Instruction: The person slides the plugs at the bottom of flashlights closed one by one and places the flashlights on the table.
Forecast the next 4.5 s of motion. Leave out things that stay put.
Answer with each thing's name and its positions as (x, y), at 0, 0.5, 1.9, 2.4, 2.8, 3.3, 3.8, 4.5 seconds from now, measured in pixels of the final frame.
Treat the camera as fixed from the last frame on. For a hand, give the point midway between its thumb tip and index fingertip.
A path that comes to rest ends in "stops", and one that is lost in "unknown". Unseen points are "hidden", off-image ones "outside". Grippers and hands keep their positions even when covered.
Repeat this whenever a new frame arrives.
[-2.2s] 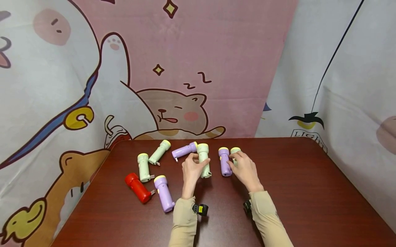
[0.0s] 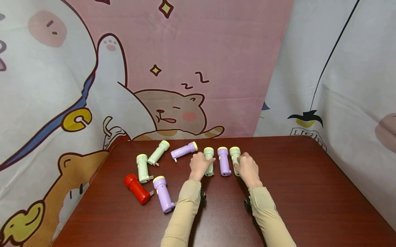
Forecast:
purple flashlight: (184, 150) (184, 150) (185, 150) (185, 148) (187, 146) (188, 146) (191, 149) (194, 156)
left hand: (213, 162) (201, 153) (187, 150) (187, 147) (189, 144) (191, 145) (194, 147) (196, 153)

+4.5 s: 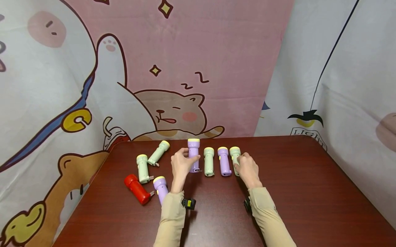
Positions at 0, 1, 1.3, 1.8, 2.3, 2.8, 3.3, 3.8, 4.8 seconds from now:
right hand: (238, 164) (222, 163) (212, 166) (206, 171) (205, 169) (205, 170) (205, 173) stops

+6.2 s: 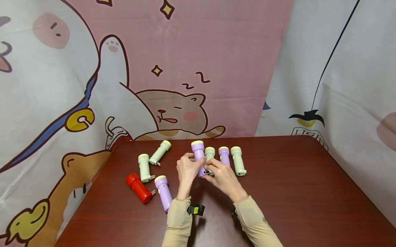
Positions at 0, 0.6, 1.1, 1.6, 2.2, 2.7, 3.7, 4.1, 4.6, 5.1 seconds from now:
right hand: (205, 173) (205, 174) (205, 175) (205, 175) (211, 166) (234, 160) (241, 166) stops

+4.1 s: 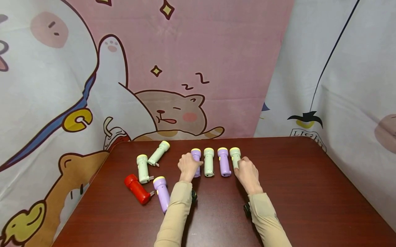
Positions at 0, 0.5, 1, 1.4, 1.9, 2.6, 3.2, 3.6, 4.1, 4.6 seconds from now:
left hand: (200, 162) (200, 162) (197, 161) (193, 164) (186, 168) (166, 180) (166, 189) (166, 191) (165, 189) (164, 184)

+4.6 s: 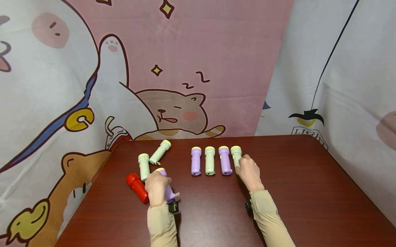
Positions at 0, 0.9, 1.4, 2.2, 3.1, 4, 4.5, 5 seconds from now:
purple flashlight: (166, 187) (173, 172) (177, 167) (182, 164) (189, 162) (194, 161) stops
left hand: (166, 182) (174, 171) (179, 165) (183, 162) (189, 157) (195, 156) stops
right hand: (241, 167) (241, 168) (241, 167) (238, 163) (211, 164) (205, 170) stops

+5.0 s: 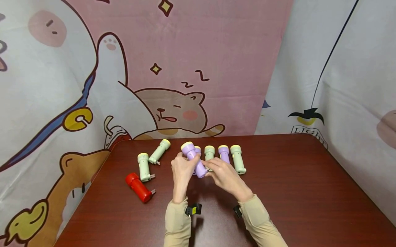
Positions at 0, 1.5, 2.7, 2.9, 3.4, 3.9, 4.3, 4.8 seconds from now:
right hand: (205, 168) (203, 171) (203, 171) (203, 172) (202, 173) (202, 173) (209, 166) (230, 160)

